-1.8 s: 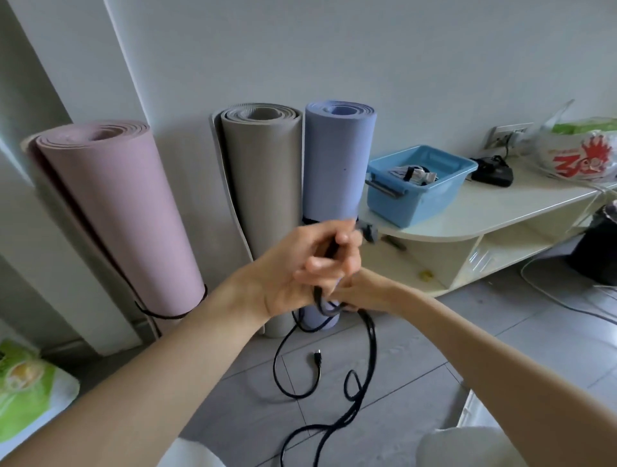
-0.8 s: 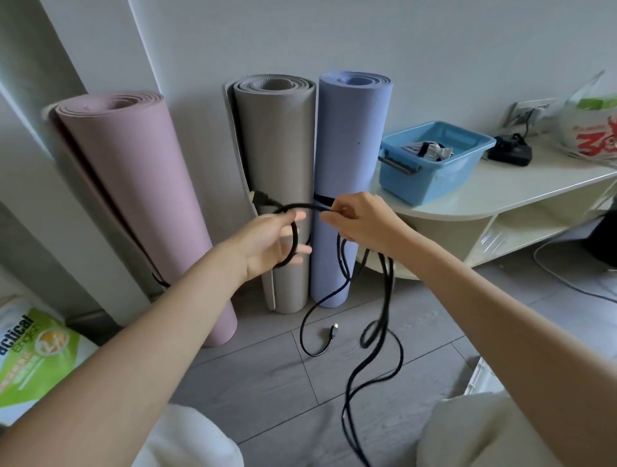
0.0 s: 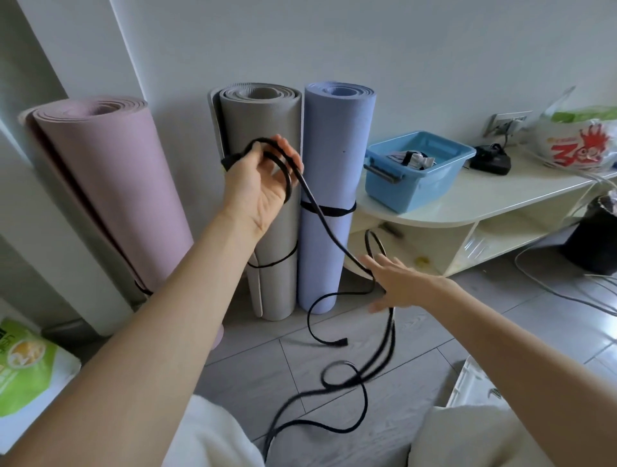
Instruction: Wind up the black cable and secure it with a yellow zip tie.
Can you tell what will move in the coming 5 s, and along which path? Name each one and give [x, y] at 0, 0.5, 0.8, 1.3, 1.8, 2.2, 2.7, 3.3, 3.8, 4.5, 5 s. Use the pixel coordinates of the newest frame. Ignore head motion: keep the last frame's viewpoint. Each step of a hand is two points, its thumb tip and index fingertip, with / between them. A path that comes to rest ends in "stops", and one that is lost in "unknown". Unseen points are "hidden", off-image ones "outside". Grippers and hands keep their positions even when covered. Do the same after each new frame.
black HDMI cable: [337, 241] [316, 260] [319, 276] [306, 277] [290, 240] [289, 221] [295, 227] [284, 234] [287, 233] [300, 280] [284, 246]
left hand: [267, 143]/[284, 139] [300, 157]/[308, 164] [350, 210]/[339, 231] [320, 266]/[305, 283] [278, 206]/[297, 218] [271, 160]/[290, 174] [256, 177]/[265, 195] [269, 146]/[286, 163] [290, 155]/[291, 164] [319, 256]/[312, 280] [280, 219]/[297, 230]
right hand: [369, 309]/[356, 259] [305, 249]/[326, 289] [326, 259]/[343, 269] [329, 234]/[347, 247] [298, 240]/[295, 238] [328, 210]/[343, 196] [361, 197]/[372, 200] [288, 273]/[290, 252] [277, 270]/[303, 296] [339, 236]/[349, 235] [304, 248]/[294, 244]

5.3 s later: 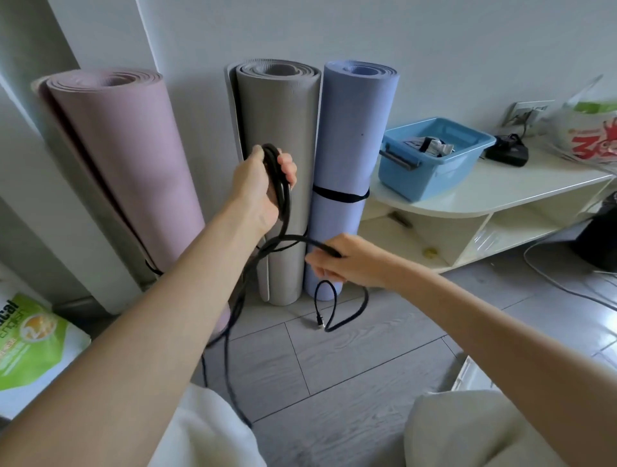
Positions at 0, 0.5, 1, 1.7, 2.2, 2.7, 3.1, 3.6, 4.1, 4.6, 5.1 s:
black HDMI cable: [282, 197] [296, 242] [296, 200] [324, 259] [292, 280] [273, 250] [272, 188] [295, 178] [298, 187] [326, 183] [279, 262]
left hand: [259, 147]/[282, 151] [287, 172]/[296, 191] [272, 138]/[291, 148] [365, 201]/[361, 222] [322, 272]/[320, 293] [280, 230]/[284, 238] [287, 190]/[291, 205] [331, 195]/[322, 186] [285, 146]/[307, 151] [333, 139]/[369, 150] [308, 228]/[314, 258]
right hand: [306, 259]/[324, 279] [365, 157]/[391, 189] [329, 288]/[352, 279] [322, 264]/[328, 255] [339, 229]/[351, 227] [380, 150]/[387, 168] [388, 199]/[393, 200] [341, 215]/[341, 205] [310, 255]/[345, 264] [339, 254]/[373, 260] [378, 262]/[388, 266]

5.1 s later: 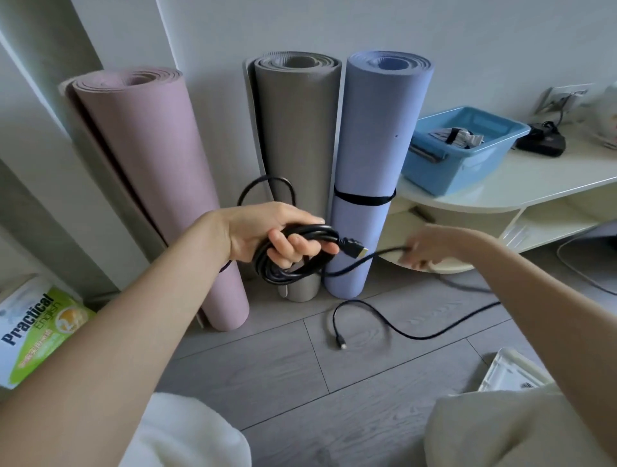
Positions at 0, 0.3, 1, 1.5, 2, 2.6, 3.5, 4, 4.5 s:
black HDMI cable: [297, 260] [306, 252] [331, 256] [285, 255] [304, 245] [308, 227] [332, 191] [335, 188] [324, 269]
left hand: [327, 226]/[333, 257] [337, 214]/[348, 241] [360, 213]/[363, 243] [311, 239]/[308, 259] [332, 221]/[330, 244] [314, 199]/[320, 210] [326, 138]/[337, 146] [338, 133]/[350, 143] [354, 229]/[362, 261]
right hand: [400, 260]/[410, 265] [361, 225]/[348, 194] [342, 250]/[337, 242] [359, 215]/[373, 215] [370, 229]/[369, 229] [360, 197]/[341, 192] [350, 201]/[335, 224] [325, 206]/[353, 254] [344, 277]/[376, 274]

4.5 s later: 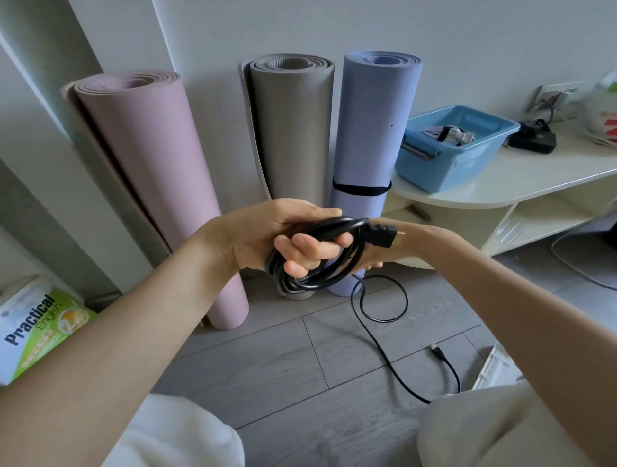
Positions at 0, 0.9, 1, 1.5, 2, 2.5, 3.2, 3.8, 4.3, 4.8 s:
black HDMI cable: [320, 262] [302, 229] [302, 217] [351, 189] [335, 207] [356, 201] [344, 195] [313, 193] [306, 214] [301, 283]
left hand: [347, 221]/[355, 250] [301, 180]/[315, 212] [309, 162]/[322, 202] [332, 171]/[341, 176] [297, 158]/[315, 193] [355, 179]/[342, 187] [360, 212]/[356, 218] [316, 145]/[317, 165] [312, 155]/[304, 181] [351, 248]/[328, 264]
right hand: [340, 271]/[371, 268] [325, 210]/[323, 230] [312, 222]/[317, 242] [358, 201]/[349, 212] [337, 202]/[337, 205] [358, 191]/[371, 195] [357, 167]/[338, 181] [321, 228]/[317, 240] [345, 282]/[378, 274] [354, 255]/[361, 255]

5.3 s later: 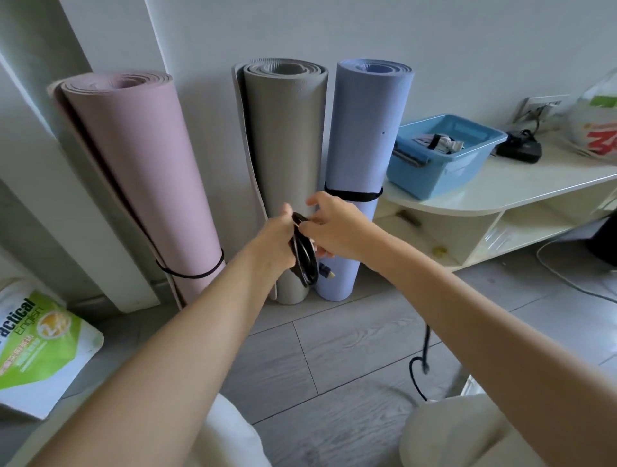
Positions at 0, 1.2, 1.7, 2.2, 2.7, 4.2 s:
black HDMI cable: [306, 252] [306, 251] [319, 256] [285, 202] [336, 246] [309, 204]
left hand: [289, 205]/[314, 222] [310, 213]/[313, 225] [323, 215]/[341, 232] [276, 157]/[289, 159] [354, 202]/[382, 231] [312, 157]/[313, 164]
right hand: [302, 221]/[302, 209] [307, 189]/[290, 222] [332, 180]/[314, 206] [325, 221]/[319, 250] [356, 310]/[391, 305] [308, 267]/[330, 309]

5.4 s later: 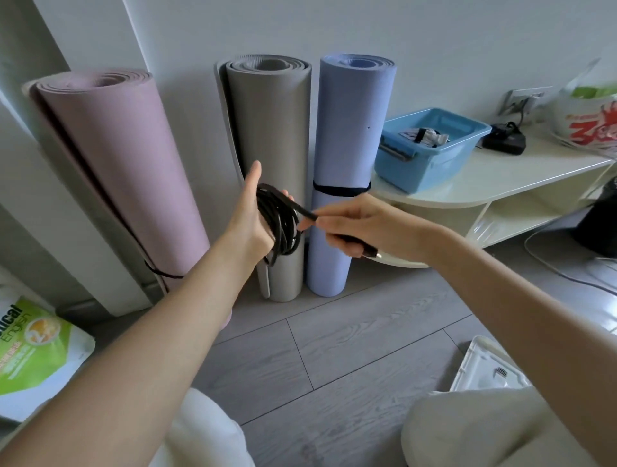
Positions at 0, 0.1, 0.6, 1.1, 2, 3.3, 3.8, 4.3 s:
black HDMI cable: [280, 221] [284, 214] [315, 195] [325, 185] [356, 219] [389, 252] [384, 235] [383, 220]
left hand: [263, 161]/[282, 188] [271, 158]/[278, 181] [302, 154]/[300, 175] [294, 151]/[300, 178] [338, 199]/[350, 205] [395, 213]/[406, 214] [382, 185]/[384, 188] [380, 183]/[387, 198]
right hand: [318, 221]/[300, 230] [313, 248]/[291, 252] [348, 237]/[355, 229] [380, 158]/[321, 174] [368, 185]/[364, 204] [389, 206]/[370, 211] [378, 184]/[371, 207] [382, 176]/[389, 192]

